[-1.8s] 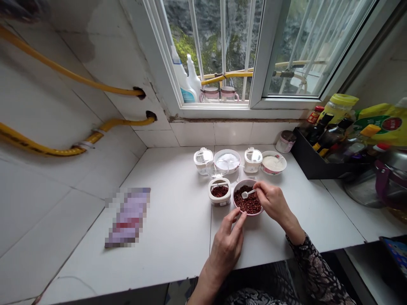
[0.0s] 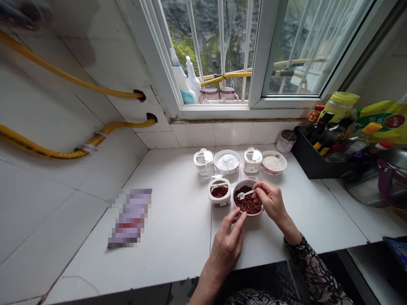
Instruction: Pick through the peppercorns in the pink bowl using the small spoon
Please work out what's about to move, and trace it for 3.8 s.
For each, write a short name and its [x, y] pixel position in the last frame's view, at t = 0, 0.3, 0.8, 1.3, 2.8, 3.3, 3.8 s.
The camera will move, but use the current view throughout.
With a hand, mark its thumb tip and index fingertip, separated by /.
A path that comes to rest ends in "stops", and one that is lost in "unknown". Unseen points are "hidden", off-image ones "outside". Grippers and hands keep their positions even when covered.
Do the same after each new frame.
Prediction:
small white spoon: [247, 193] [246, 187] [235, 184] [245, 188] [246, 191] stops
right hand: [256, 188]/[253, 190] [258, 181]/[256, 184] [251, 184]/[245, 184] [249, 183]/[245, 185] [252, 181]/[249, 183] [252, 181]/[250, 183] [252, 182]/[248, 186]

